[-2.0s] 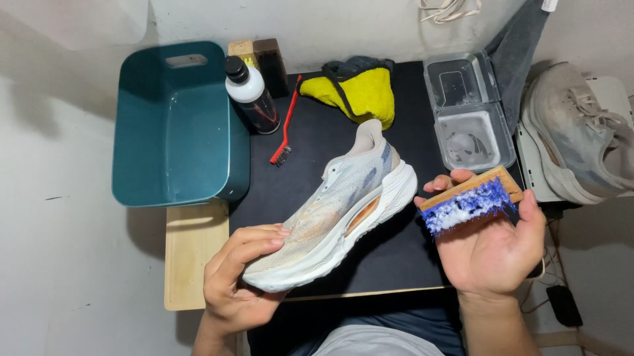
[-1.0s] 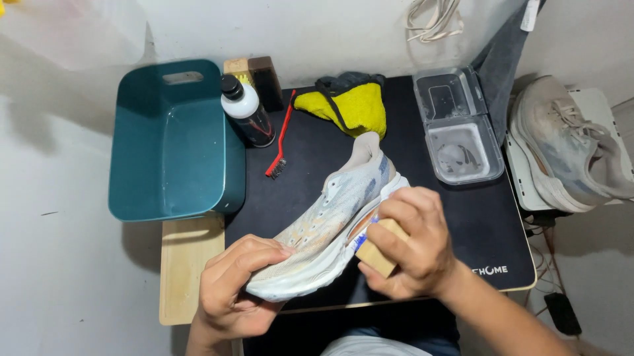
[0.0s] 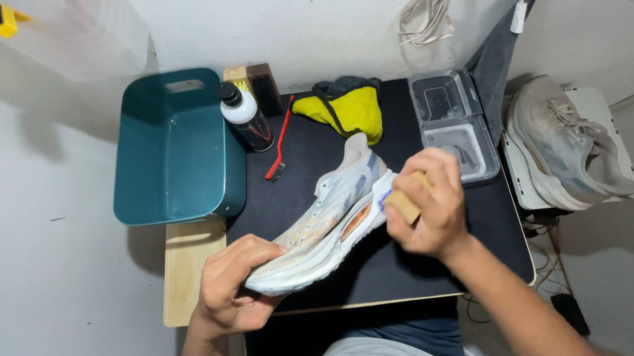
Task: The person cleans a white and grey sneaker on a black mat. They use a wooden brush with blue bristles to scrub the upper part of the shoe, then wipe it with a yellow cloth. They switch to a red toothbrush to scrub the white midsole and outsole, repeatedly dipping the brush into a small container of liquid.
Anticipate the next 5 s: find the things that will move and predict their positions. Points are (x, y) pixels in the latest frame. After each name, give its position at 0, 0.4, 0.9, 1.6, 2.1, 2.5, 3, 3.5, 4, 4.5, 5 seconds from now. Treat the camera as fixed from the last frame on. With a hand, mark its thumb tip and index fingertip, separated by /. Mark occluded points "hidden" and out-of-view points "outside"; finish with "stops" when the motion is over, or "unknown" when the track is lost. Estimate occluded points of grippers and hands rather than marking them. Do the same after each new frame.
white and grey unlaced sneaker: (329, 223) (325, 220) (329, 221) (332, 220) (330, 219) (333, 218) (334, 218) (337, 218) (337, 220) (343, 213) (343, 214)
wooden brush with blue bristles: (406, 200) (399, 195) (403, 206) (414, 184) (388, 224) (405, 187) (396, 222) (377, 247) (414, 178) (367, 239) (391, 193)
left hand: (278, 271)/(282, 250) (294, 271)/(279, 246) (292, 274)/(281, 247) (293, 270)/(284, 249) (297, 274)/(283, 247) (303, 276)/(286, 250) (296, 268)/(285, 247) (300, 272)/(286, 249) (301, 277)/(288, 250) (304, 277)/(300, 256) (303, 284)/(301, 255)
right hand: (387, 207)/(397, 186) (380, 200)/(389, 182) (387, 210)/(394, 194) (390, 201)/(396, 187) (366, 231)/(379, 214) (389, 188)/(396, 173) (378, 236)/(387, 213) (359, 261)/(372, 231) (398, 178)/(406, 165) (354, 250)/(356, 220) (367, 196)/(385, 176)

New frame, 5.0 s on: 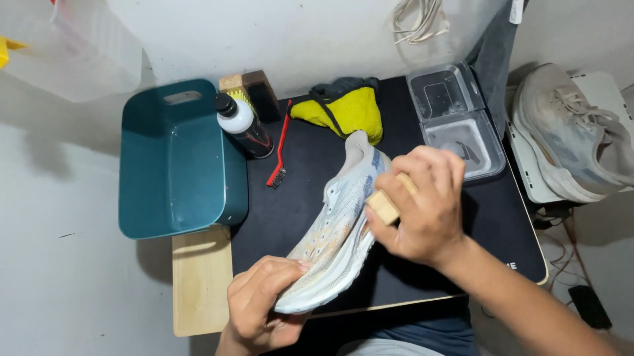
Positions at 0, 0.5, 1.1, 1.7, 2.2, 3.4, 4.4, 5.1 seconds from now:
white and grey unlaced sneaker: (341, 225) (340, 223) (335, 225) (340, 233) (324, 238) (309, 231) (294, 240) (298, 232)
wooden brush with blue bristles: (389, 201) (362, 270) (364, 276) (369, 280) (451, 160) (398, 165) stops
yellow and grey cloth: (342, 109) (342, 109) (342, 109) (342, 109) (342, 109) (330, 118) (318, 217) (344, 283)
left hand: (303, 298)/(301, 268) (304, 283)/(293, 263) (300, 285)/(289, 265) (296, 296)/(292, 278) (291, 301)/(269, 284) (286, 299)/(250, 276) (277, 299)/(242, 275) (279, 298)/(242, 275)
right hand: (365, 206)/(382, 184) (346, 284)/(348, 254) (354, 294)/(349, 261) (353, 296)/(356, 262) (503, 109)/(444, 141) (335, 117)/(345, 83) (341, 229)/(348, 195) (367, 284)/(360, 252)

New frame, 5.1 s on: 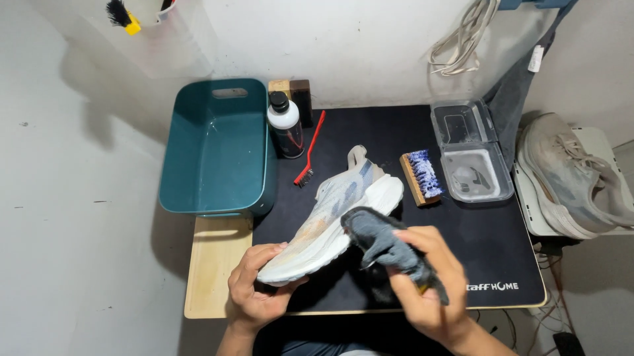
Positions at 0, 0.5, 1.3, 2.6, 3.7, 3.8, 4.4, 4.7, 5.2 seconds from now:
white and grey unlaced sneaker: (332, 220) (331, 223) (340, 217) (340, 213) (332, 213) (333, 214) (345, 231) stops
yellow and grey cloth: (391, 252) (374, 217) (296, 273) (303, 270) (304, 266) (301, 270) (348, 296) (406, 275) (437, 227)
left hand: (307, 279)/(278, 251) (307, 281)/(281, 252) (261, 272)/(280, 256) (276, 270)/(285, 257) (284, 298)/(281, 259) (281, 284)/(281, 259) (308, 290)/(293, 262) (312, 291)/(292, 262) (313, 297)/(293, 268)
right hand: (398, 268)/(396, 238) (371, 253)/(362, 227) (281, 327)/(274, 310) (266, 315)/(262, 296) (291, 316)/(276, 288) (286, 314)/(269, 293) (358, 344)/(336, 312) (409, 286)/(409, 271) (457, 220)/(453, 177)

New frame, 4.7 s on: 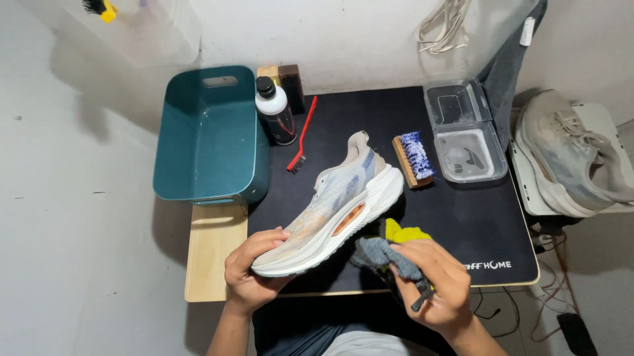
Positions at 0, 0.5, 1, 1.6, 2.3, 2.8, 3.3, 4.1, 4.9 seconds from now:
white and grey unlaced sneaker: (333, 212) (333, 213) (329, 215) (324, 216) (329, 212) (332, 213) (333, 213) (317, 213) (337, 218)
wooden brush with blue bristles: (413, 159) (413, 159) (409, 153) (368, 99) (338, 112) stops
yellow and grey cloth: (393, 253) (425, 207) (435, 226) (422, 152) (393, 106) (383, 95) (387, 99) stops
red toothbrush: (303, 134) (303, 134) (303, 134) (303, 134) (303, 134) (303, 134) (303, 134) (301, 136) (367, 122)
left hand: (302, 271)/(281, 244) (303, 278)/(282, 249) (294, 279)/(280, 252) (286, 273)/(278, 251) (290, 271)/(281, 247) (292, 271)/(282, 247) (299, 272)/(283, 248) (272, 274)/(278, 249) (285, 270)/(290, 250)
right hand: (395, 264)/(395, 249) (445, 199)/(440, 156) (402, 167)/(438, 176) (383, 105)/(401, 109) (356, 83)/(367, 65) (379, 116)/(377, 95) (370, 149)/(371, 139) (306, 132)/(314, 129) (376, 105)/(385, 107)

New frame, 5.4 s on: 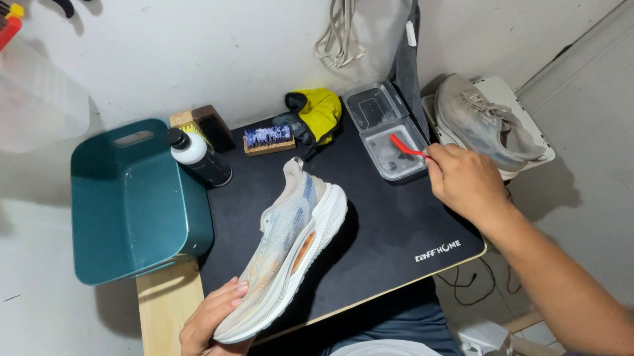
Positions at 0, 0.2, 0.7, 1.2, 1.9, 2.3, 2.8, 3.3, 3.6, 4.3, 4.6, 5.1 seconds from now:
white and grey unlaced sneaker: (285, 252) (286, 252) (282, 251) (259, 248) (259, 262) (279, 249) (284, 240) (283, 241) (287, 242) (291, 246) (287, 242) (287, 243)
red toothbrush: (418, 153) (415, 155) (418, 161) (426, 162) (317, 289) (307, 290) (321, 263) (316, 280) (327, 277) (350, 270) (356, 274) (361, 278)
left hand: (254, 318)/(240, 300) (261, 323)/(241, 298) (267, 323)/(239, 295) (252, 322)/(219, 295) (256, 328)/(230, 303) (266, 323)/(256, 305) (258, 319)/(255, 298) (261, 324)/(259, 302) (261, 331)/(263, 304) (260, 327)/(265, 301) (262, 324)/(261, 297) (264, 316)/(263, 295)
right hand: (431, 163)/(433, 159) (428, 166)/(425, 160) (434, 168)/(425, 161) (438, 171)/(432, 160) (308, 272)/(341, 283) (289, 283)/(317, 291) (304, 258)/(327, 271) (293, 282)/(322, 284) (310, 271)/(334, 282) (334, 260)/(355, 273) (354, 247)/(378, 272) (353, 254)/(385, 280)

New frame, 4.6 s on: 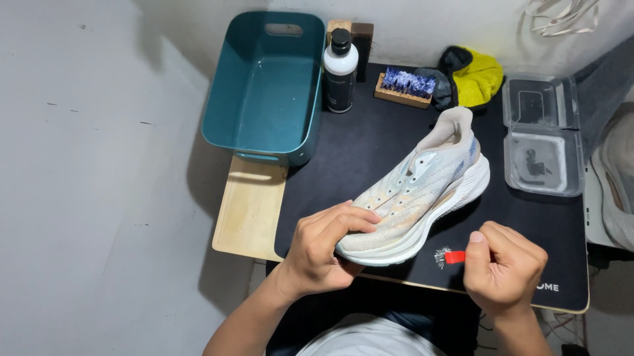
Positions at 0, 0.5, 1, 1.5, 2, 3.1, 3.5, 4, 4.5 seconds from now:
white and grey unlaced sneaker: (418, 191) (418, 192) (421, 194) (439, 198) (455, 202) (456, 200) (459, 198) (455, 198) (453, 199)
red toothbrush: (470, 257) (471, 264) (470, 262) (485, 272) (488, 277) (509, 255) (521, 247) (494, 266) (507, 259)
left hand: (353, 252)/(369, 228) (359, 246)/(373, 227) (356, 256)/(374, 230) (387, 264)/(397, 241) (387, 266)/(406, 245) (395, 263)/(410, 243) (399, 268)/(418, 246) (402, 270)/(414, 245) (395, 270)/(412, 246)
right hand: (481, 230)/(494, 267) (472, 237)/(498, 278) (459, 242)/(469, 274) (469, 253)/(480, 286) (473, 261)/(480, 285) (496, 236)/(501, 265) (506, 229)/(517, 260) (477, 253)/(485, 278) (493, 240)/(501, 273)

